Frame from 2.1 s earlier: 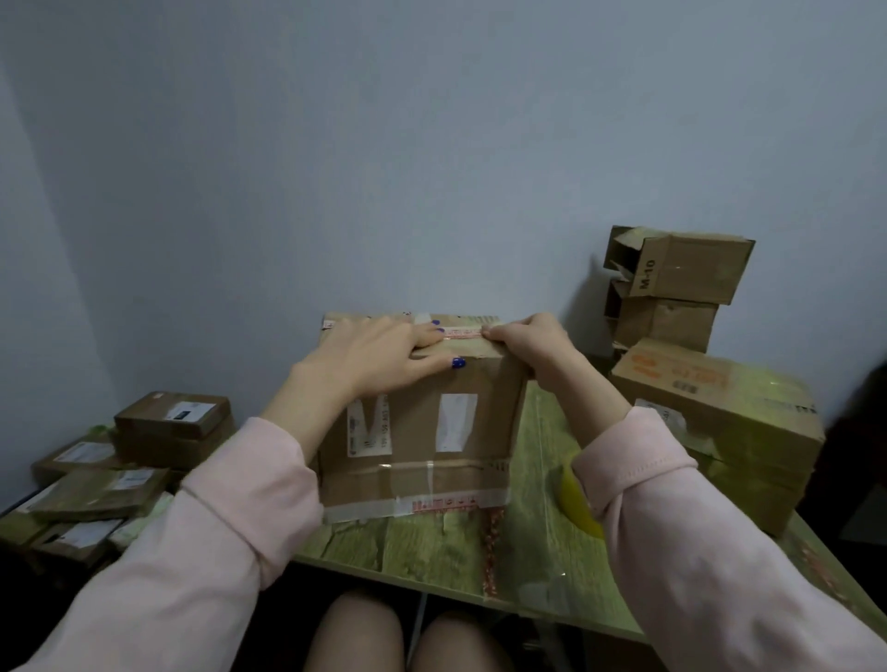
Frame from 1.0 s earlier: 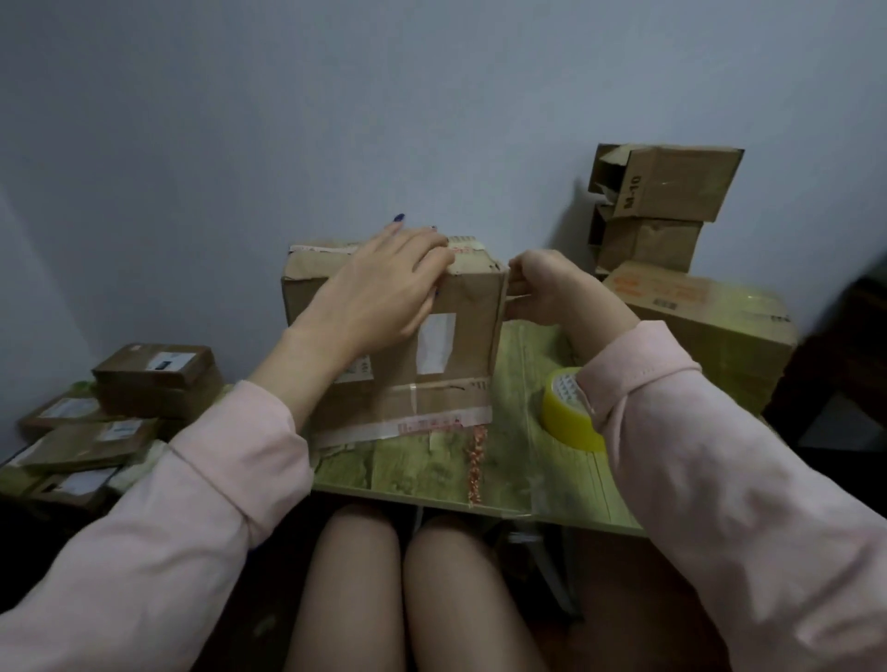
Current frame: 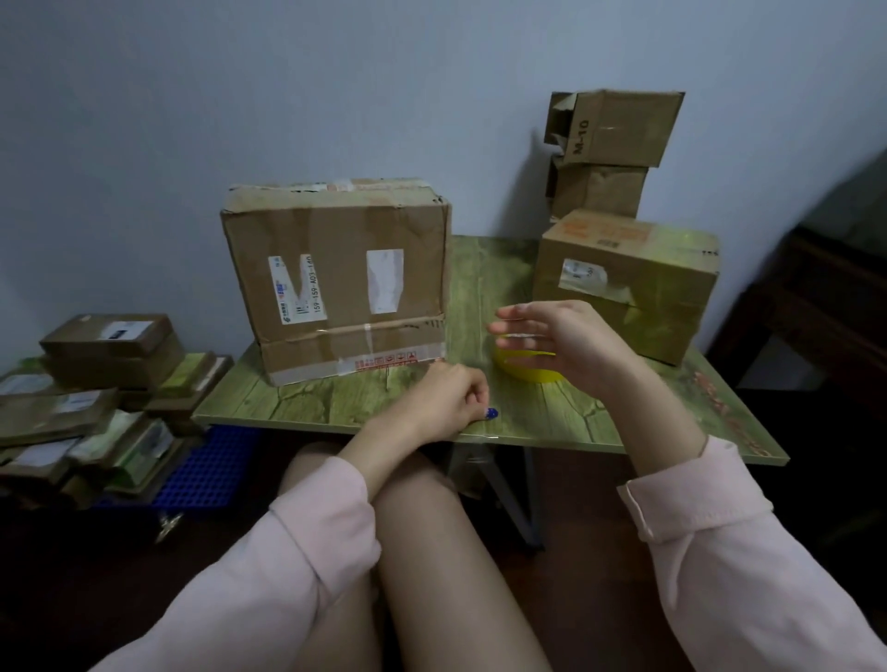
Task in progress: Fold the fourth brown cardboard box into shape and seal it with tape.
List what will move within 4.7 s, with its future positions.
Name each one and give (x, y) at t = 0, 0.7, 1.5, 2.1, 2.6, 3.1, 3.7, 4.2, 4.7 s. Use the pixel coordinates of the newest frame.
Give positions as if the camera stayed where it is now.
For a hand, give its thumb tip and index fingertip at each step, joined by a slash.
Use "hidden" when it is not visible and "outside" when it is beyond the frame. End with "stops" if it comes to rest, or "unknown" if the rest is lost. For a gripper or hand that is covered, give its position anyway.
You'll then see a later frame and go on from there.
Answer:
large brown cardboard box with torn white labels: (342, 281) (342, 281) (342, 281) (342, 281) (342, 281) (342, 281) (339, 267) (340, 264) (342, 257)
strip of clear tape: (474, 443) (429, 235) (267, 128) (258, 145) (260, 172) (257, 184) (240, 186) (246, 188) (253, 181)
left hand: (483, 404)/(484, 408) (408, 178)/(400, 191) (158, 82)/(179, 110) (176, 139)/(185, 167) (184, 168)/(193, 187) (184, 182)/(194, 203) (191, 201)/(204, 220) (189, 201)/(202, 216) (217, 212)/(231, 222)
right hand: (514, 311)/(494, 317) (468, 293)/(461, 283) (350, 147)/(342, 139) (333, 151)/(343, 154) (321, 167)/(347, 172) (318, 184)/(350, 184) (179, 223)/(219, 200) (201, 221)/(238, 188) (257, 209)/(295, 184)

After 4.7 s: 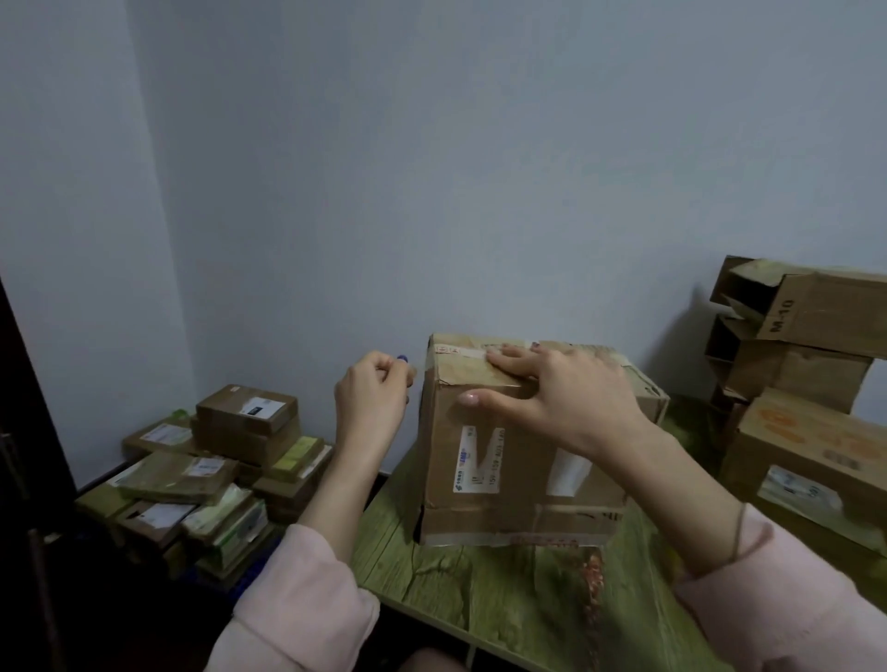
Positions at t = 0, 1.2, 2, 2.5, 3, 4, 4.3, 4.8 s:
strip of clear tape: (455, 352) (466, 352) (476, 348) (484, 344) stops
left hand: (400, 360)/(411, 373) (448, 356)/(433, 330) (466, 346)/(454, 349) (539, 359)/(530, 360) (472, 342)/(454, 311) (461, 344)/(457, 360) (464, 345)/(460, 367) (476, 346)/(459, 336)
right hand: (464, 393)/(483, 349) (503, 386)/(516, 346) (622, 349)/(612, 355) (532, 340)/(535, 376) (612, 355)/(607, 340) (626, 355)/(614, 365) (624, 354)/(609, 372) (617, 357)/(607, 387)

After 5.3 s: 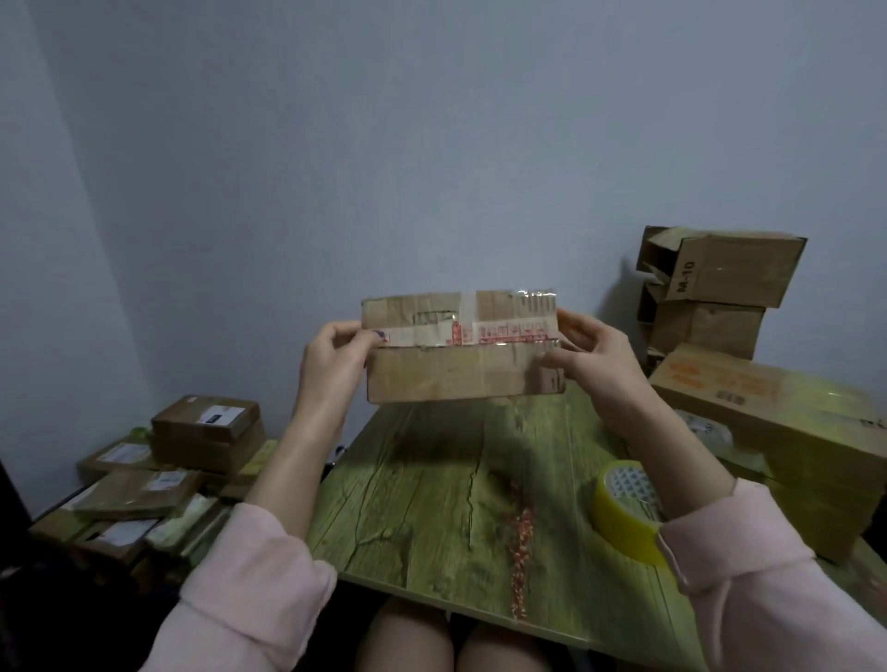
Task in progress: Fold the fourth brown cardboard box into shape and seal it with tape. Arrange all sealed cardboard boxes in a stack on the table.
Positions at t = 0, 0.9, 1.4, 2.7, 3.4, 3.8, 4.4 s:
large brown cardboard box with torn white labels: (463, 346) (467, 385) (471, 399) (474, 308) (480, 300) stops
cardboard box with orange print and yellowish tape: (769, 441) (769, 441) (769, 441) (769, 441) (769, 441) (769, 441) (720, 392)
left hand: (376, 330)/(375, 328) (392, 393)/(377, 404) (412, 456)/(385, 436) (450, 351)/(436, 336) (482, 296)/(471, 294) (639, 323)/(615, 325) (645, 346)/(625, 361)
right hand: (536, 353)/(545, 311) (533, 415)/(563, 375) (524, 454)/(541, 443) (502, 325)/(505, 329) (540, 267)/(547, 264) (805, 292)/(806, 280) (829, 378)/(862, 393)

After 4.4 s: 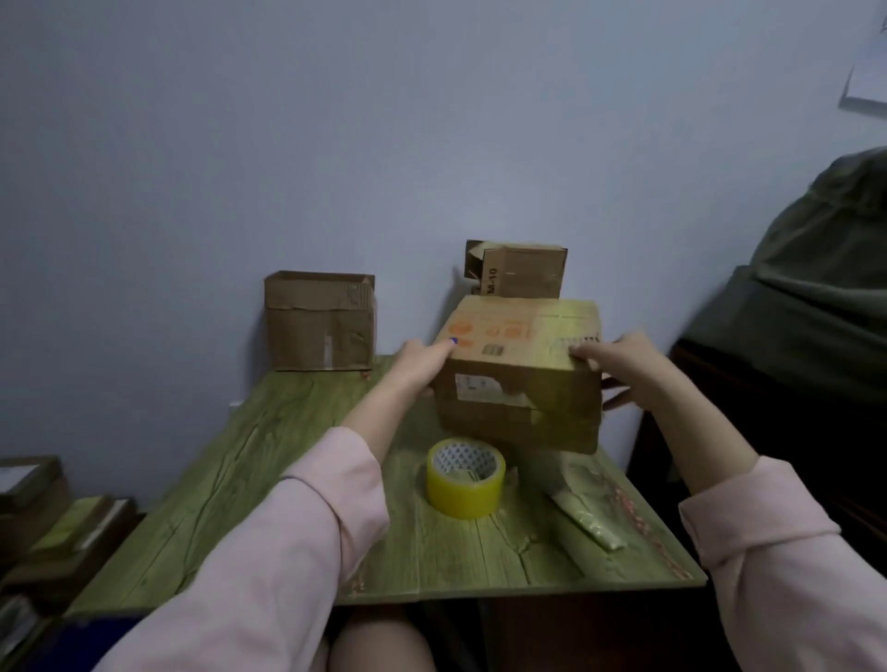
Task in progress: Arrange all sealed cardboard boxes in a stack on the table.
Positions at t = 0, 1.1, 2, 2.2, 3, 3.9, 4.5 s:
cardboard box with orange print and yellowish tape: (523, 371) (377, 367) (394, 354) stops
brown cardboard box marked M-10: (517, 270) (517, 270) (514, 275) (526, 259) (334, 252) (289, 402) (285, 401)
small brown cardboard box: (511, 321) (511, 321) (511, 321) (511, 321) (511, 321) (508, 316) (517, 290)
left hand: (452, 338)/(443, 353) (351, 406)/(311, 395) (351, 397)/(302, 383) (345, 384)/(297, 370) (385, 294)/(325, 232) (329, 437)/(270, 392) (323, 440)/(263, 393)
right hand: (566, 348)/(587, 357) (496, 357)/(523, 346) (521, 272)/(545, 244) (532, 263)/(556, 240) (401, 309)/(412, 292) (502, 299)/(518, 281) (516, 293)/(534, 278)

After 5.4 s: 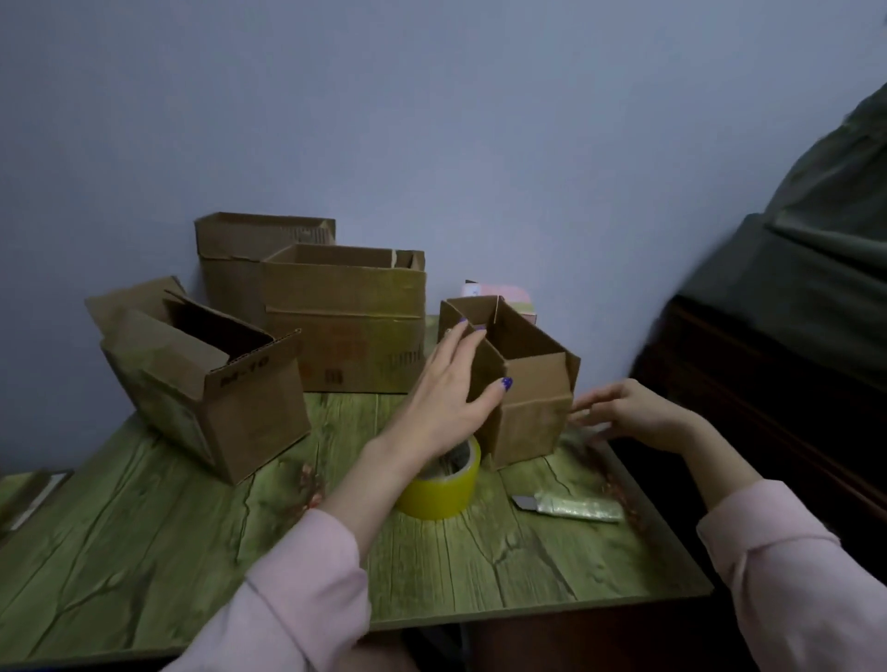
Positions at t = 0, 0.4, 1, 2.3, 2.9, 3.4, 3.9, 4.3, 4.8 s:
cardboard box with orange print and yellowish tape: (346, 320) (346, 320) (346, 320) (346, 320) (355, 312) (401, 287) (391, 285) stops
small pink cardboard box: (500, 298) (495, 292) (534, 262) (359, 489) (350, 476) stops
left hand: (506, 375)/(485, 317) (419, 307)/(398, 265) (429, 302)/(417, 258) (339, 549)/(196, 389) (307, 268)/(287, 258) (327, 254)/(318, 251) (324, 258)/(309, 248) (345, 252)/(331, 242) (450, 288)/(465, 273)
right hand: (585, 418)/(568, 415) (517, 316)/(514, 290) (554, 282)/(572, 266) (424, 323)/(408, 313) (413, 299)/(423, 283) (439, 274)/(445, 260) (436, 266)/(438, 258) (437, 257)/(450, 218) (471, 311)/(481, 300)

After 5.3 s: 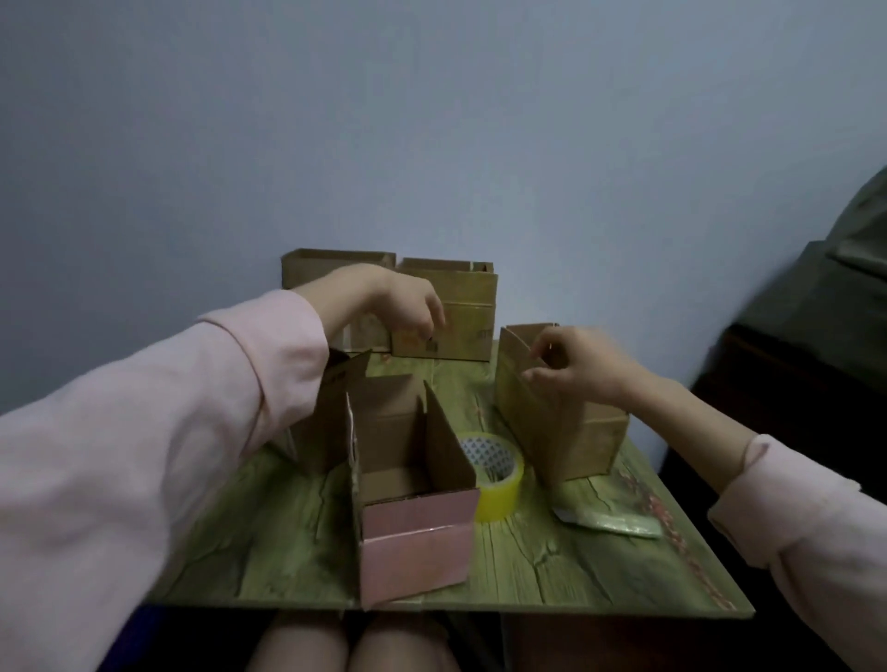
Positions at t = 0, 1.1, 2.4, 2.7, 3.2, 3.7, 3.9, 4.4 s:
small brown cardboard box: (559, 405) (559, 405) (559, 405) (559, 405) (565, 417) (483, 355) (488, 345) (485, 338)
small pink cardboard box: (409, 488) (494, 230) (540, 304) stops
left hand: (428, 331)/(445, 325) (430, 199)/(415, 205) (458, 330)/(448, 323) (464, 336)/(453, 330) (516, 339)/(514, 343) (424, 314)/(430, 339) (441, 323)/(437, 328) (438, 276)/(416, 258)
right hand: (520, 373)/(531, 361) (608, 147)/(595, 168) (558, 327)/(575, 305) (561, 333)/(588, 303) (588, 320)/(585, 327) (507, 341)/(531, 323) (521, 338)/(545, 314) (461, 280)/(464, 258)

